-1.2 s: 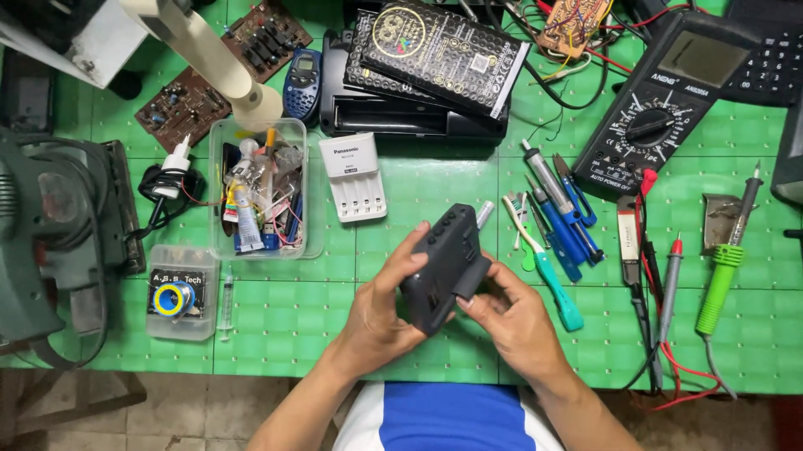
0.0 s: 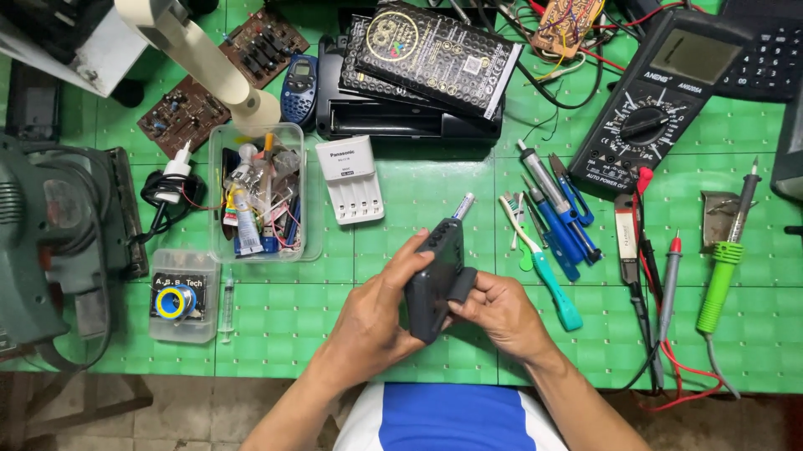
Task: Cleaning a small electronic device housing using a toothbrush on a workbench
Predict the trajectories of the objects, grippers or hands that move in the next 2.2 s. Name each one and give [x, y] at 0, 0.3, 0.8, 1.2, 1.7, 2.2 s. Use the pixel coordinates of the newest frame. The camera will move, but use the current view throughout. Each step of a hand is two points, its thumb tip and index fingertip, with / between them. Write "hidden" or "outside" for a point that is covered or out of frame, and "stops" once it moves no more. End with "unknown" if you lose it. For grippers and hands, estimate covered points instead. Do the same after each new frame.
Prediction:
black portable cassette player: [435, 279] [432, 275] [425, 258] stops
left hand: [450, 317]/[429, 257] [450, 322]/[415, 247] [430, 302]/[397, 218] [414, 285]/[409, 215] [421, 288]/[420, 208] [414, 294]/[421, 207]
right hand: [450, 303]/[438, 287] [449, 300]/[440, 288] [466, 295]/[462, 281] [431, 312]/[428, 280] [432, 291]/[429, 272] [432, 298]/[439, 287]

